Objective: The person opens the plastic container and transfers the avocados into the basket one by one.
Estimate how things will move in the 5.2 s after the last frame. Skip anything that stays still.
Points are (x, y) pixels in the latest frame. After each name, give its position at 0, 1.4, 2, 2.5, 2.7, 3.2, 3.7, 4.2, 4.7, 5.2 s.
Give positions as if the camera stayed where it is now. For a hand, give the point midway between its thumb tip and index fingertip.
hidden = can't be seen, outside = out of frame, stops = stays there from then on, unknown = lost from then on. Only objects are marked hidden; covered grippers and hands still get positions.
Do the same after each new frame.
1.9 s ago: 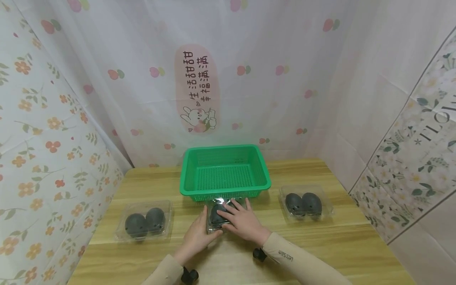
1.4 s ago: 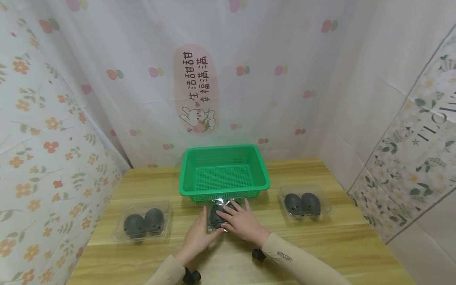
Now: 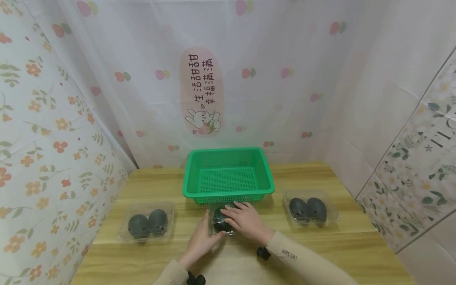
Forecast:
clear plastic clamshell container: (229, 221) (228, 225) (227, 228) (228, 228) (228, 228) (229, 228) (233, 229) (235, 229) stops
left hand: (218, 220) (215, 224) (210, 227) (209, 227) (209, 228) (208, 228) (204, 225) (205, 228) (202, 227) (200, 223)
right hand: (225, 217) (224, 217) (222, 210) (227, 202) (230, 200) (239, 197) (250, 197) (258, 199) (263, 203) (266, 207)

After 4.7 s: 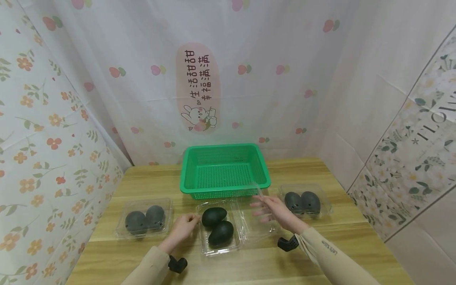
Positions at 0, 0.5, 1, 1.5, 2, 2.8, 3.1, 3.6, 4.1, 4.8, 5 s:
right hand: (259, 198) (262, 202) (266, 211) (268, 215) (270, 215) (270, 219) (270, 220) (270, 220) (263, 213) (229, 212) (222, 218)

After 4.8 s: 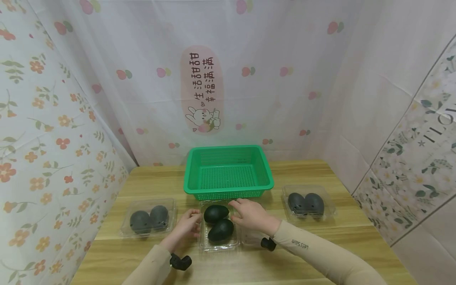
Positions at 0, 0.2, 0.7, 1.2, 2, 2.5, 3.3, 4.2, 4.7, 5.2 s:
right hand: (232, 213) (225, 219) (218, 229) (217, 233) (217, 237) (218, 237) (219, 236) (218, 235) (218, 232) (220, 227)

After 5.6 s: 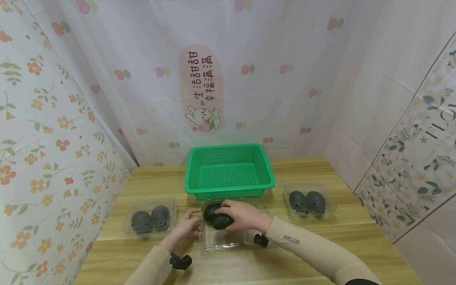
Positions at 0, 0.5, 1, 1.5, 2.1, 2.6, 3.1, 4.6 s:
dark green avocado: (224, 221) (226, 214) (228, 206) (230, 195) (233, 182) (236, 175) (240, 169) (245, 171)
right hand: (222, 223) (224, 216) (226, 208) (227, 197) (231, 183) (234, 176) (237, 170) (244, 172)

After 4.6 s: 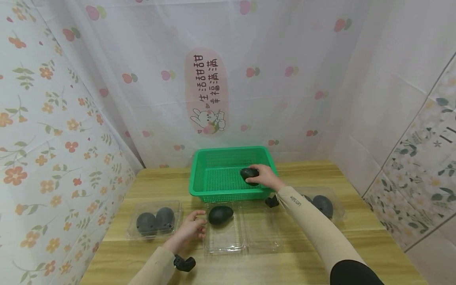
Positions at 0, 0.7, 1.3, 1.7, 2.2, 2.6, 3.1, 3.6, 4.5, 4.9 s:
dark green avocado: (250, 174) (251, 178) (251, 180) (251, 182) stops
right hand: (249, 174) (251, 177) (251, 180) (251, 183) (252, 185) (252, 186) (251, 186) (251, 184) (251, 174) (243, 177)

